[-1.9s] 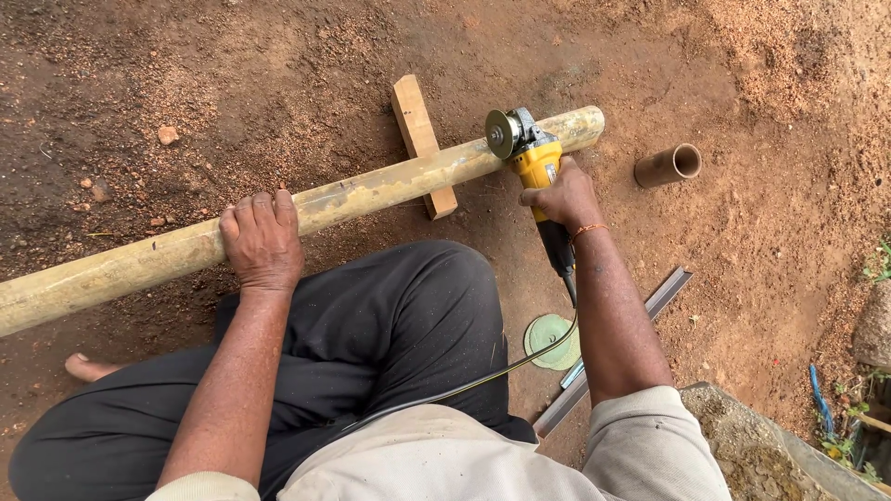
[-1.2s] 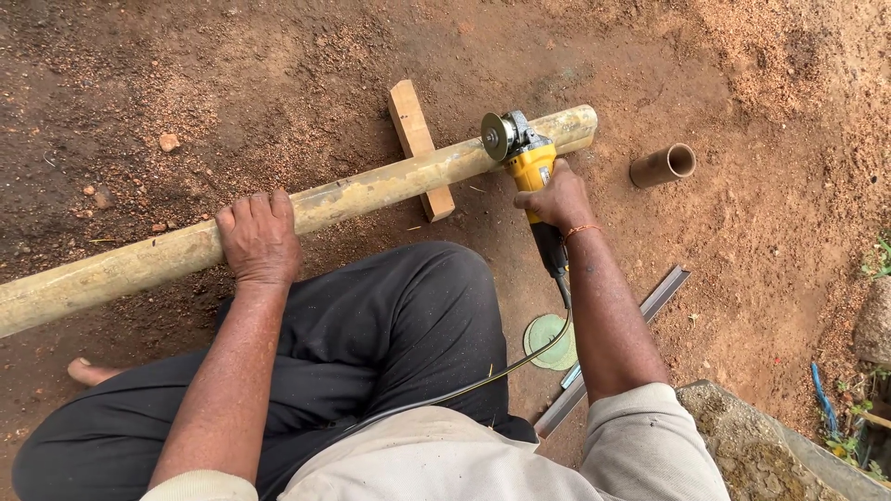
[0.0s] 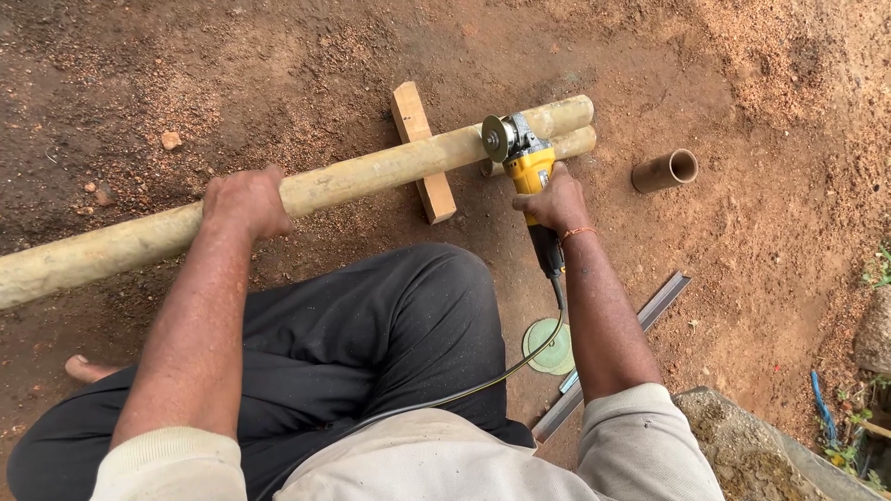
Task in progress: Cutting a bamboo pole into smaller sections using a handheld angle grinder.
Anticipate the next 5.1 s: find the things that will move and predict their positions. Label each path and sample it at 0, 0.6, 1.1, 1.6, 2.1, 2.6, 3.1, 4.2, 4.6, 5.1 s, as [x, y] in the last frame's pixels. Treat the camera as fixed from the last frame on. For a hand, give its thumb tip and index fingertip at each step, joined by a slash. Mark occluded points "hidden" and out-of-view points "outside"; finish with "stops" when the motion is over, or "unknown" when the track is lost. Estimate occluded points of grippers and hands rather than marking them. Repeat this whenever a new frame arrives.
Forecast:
left hand: [291, 233]/[277, 195] [290, 241]/[284, 197] [291, 242]/[279, 201] [290, 240]/[277, 202] [294, 240]/[280, 203] [295, 242]/[283, 199] [293, 244]/[288, 198] [286, 236]/[288, 200] [291, 239]/[285, 207] [294, 238]/[283, 214]
right hand: [516, 206]/[547, 177] [518, 205]/[550, 176] [523, 204]/[553, 177] [521, 205]/[556, 178] [518, 209]/[558, 176] [519, 208]/[556, 179] [518, 208]/[556, 179] [522, 214]/[558, 185] stops

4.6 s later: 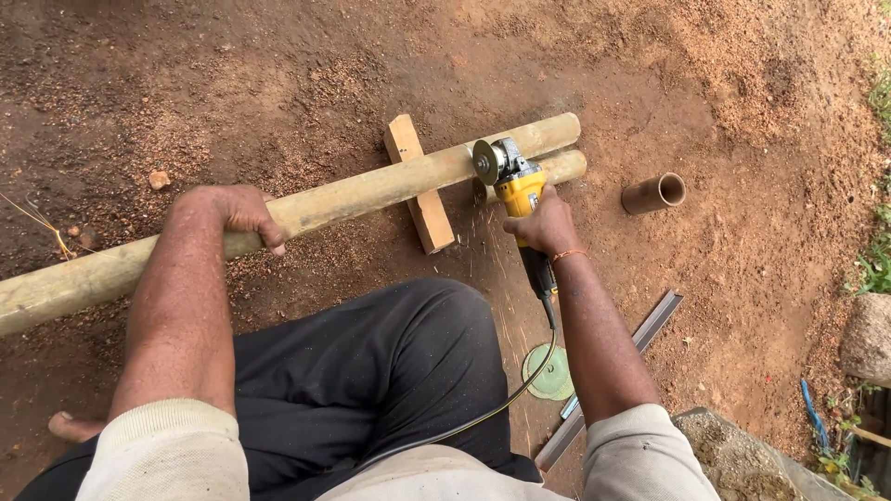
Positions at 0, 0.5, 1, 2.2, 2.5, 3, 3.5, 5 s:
long yellowish pole: [295, 214] [299, 215] [302, 216] [268, 184] stops
yellow angle grinder: [522, 196] [522, 196] [523, 211] [530, 220] [495, 204] [473, 195] [490, 205] [521, 227]
short yellowish pipe section: [551, 168] [551, 168] [551, 168] [551, 168] [551, 168] [546, 156] [627, 193] [610, 263]
left hand: [279, 256]/[272, 225] [282, 255]/[271, 232] [283, 253]/[274, 228] [531, 285]/[512, 240] [519, 268]/[509, 243] [503, 250]/[500, 233] [513, 267]/[512, 253] [526, 290]/[523, 251]
right hand: [507, 226]/[543, 195] [507, 228]/[545, 194] [510, 238]/[542, 212] [521, 231]/[508, 207] [534, 194]/[513, 177] [499, 186]/[491, 159] [558, 203]/[595, 183] [501, 250]/[505, 211]

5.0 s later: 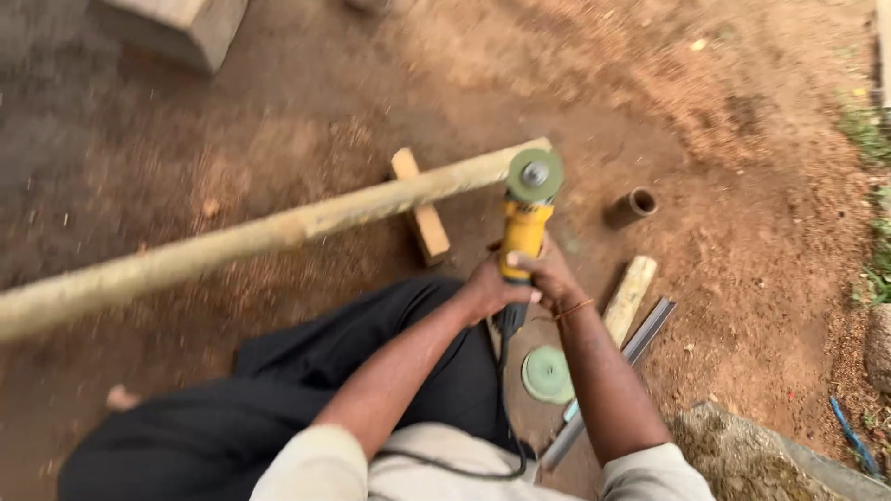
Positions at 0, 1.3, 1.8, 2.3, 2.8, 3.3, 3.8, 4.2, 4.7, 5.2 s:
yellow angle grinder: [523, 237] [486, 190] stops
left hand: [535, 295]/[530, 261] [293, 254]/[280, 231] [293, 254]/[282, 229] [295, 253]/[285, 225] stops
right hand: [505, 255]/[507, 224] [481, 223]/[500, 193] [483, 222]/[503, 191] [484, 220]/[506, 187] [487, 221]/[510, 187] [488, 221]/[511, 187] [487, 221]/[510, 186] [487, 222]/[510, 190] stops

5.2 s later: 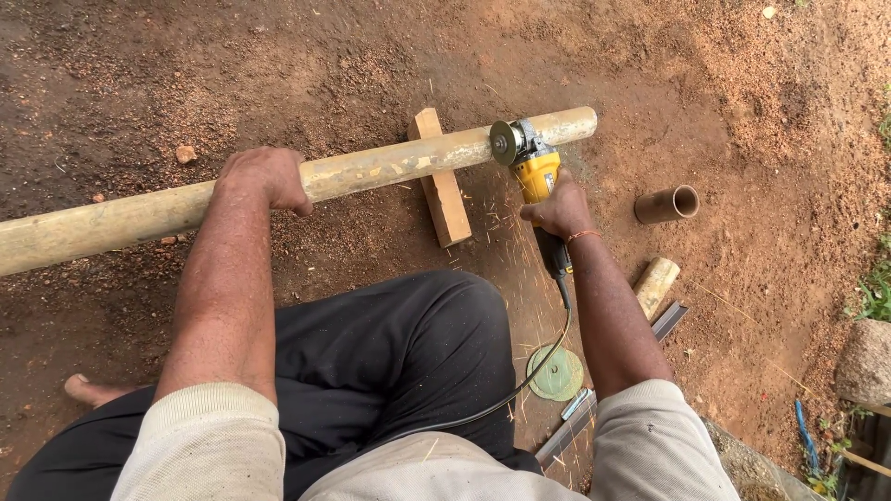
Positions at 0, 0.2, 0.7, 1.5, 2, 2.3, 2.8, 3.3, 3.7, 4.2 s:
long yellowish pole: [309, 181] [309, 179] [308, 184] [303, 190] [237, 203] [200, 209] [192, 199] [219, 191] [291, 189] [292, 186]
left hand: [308, 220]/[298, 184] [306, 220]/[299, 183] [308, 221]/[296, 187] [298, 217]/[287, 184] [302, 201]/[296, 180] [306, 201]/[302, 180] [304, 195]/[301, 168] [320, 203]/[302, 171] [295, 209]/[289, 181] [291, 212]/[285, 176]
right hand: [527, 215]/[555, 184] [526, 215]/[554, 182] [530, 222]/[556, 191] [522, 217]/[547, 187] [522, 212]/[550, 177] [524, 212]/[553, 183] [524, 201]/[549, 176] [531, 195]/[547, 173] [517, 209]/[544, 177] [521, 207]/[549, 173]

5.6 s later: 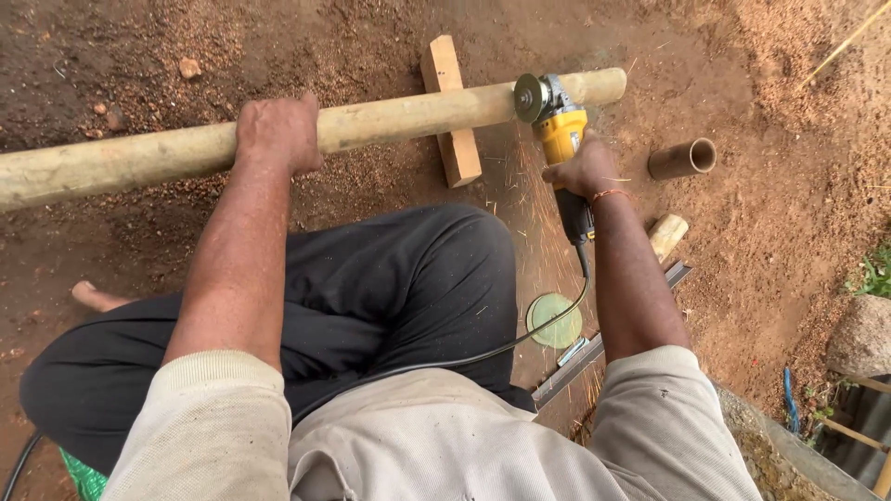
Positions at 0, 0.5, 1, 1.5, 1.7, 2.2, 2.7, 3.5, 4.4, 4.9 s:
long yellowish pole: [317, 132] [320, 133] [319, 136] [320, 136] [320, 137] [320, 138] [319, 155] [325, 167] stops
yellow angle grinder: [561, 138] [561, 139] [562, 146] [562, 147] [562, 149] [562, 149] [576, 180] [566, 161] stops
left hand: [309, 160]/[298, 120] [314, 168]/[302, 125] [318, 176]/[306, 132] [319, 179]/[309, 138] [317, 180]/[310, 137] [316, 182]/[312, 141] [326, 183]/[304, 143] [304, 162]/[303, 153] stops
right hand: [546, 177]/[576, 144] [546, 182]/[578, 150] [547, 186]/[579, 150] [549, 189]/[580, 155] [548, 191]/[579, 160] [547, 191]/[578, 163] [557, 215]/[584, 186] [553, 201]/[583, 168] stops

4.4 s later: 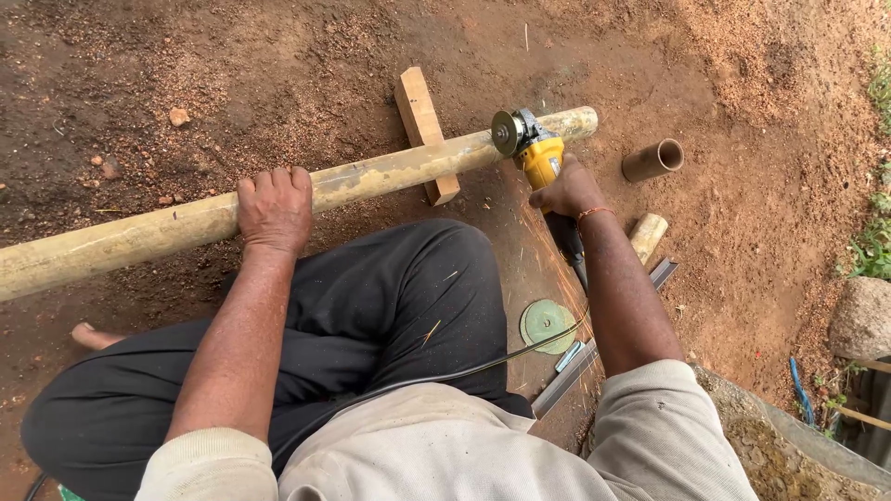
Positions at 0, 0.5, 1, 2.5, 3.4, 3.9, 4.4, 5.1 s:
left hand: [294, 188]/[289, 173] [292, 189]/[290, 177] [290, 189]/[289, 180] [298, 207]/[288, 177] [312, 216]/[288, 175] [312, 216]/[287, 174] [300, 206]/[287, 172] [306, 212]/[288, 170]

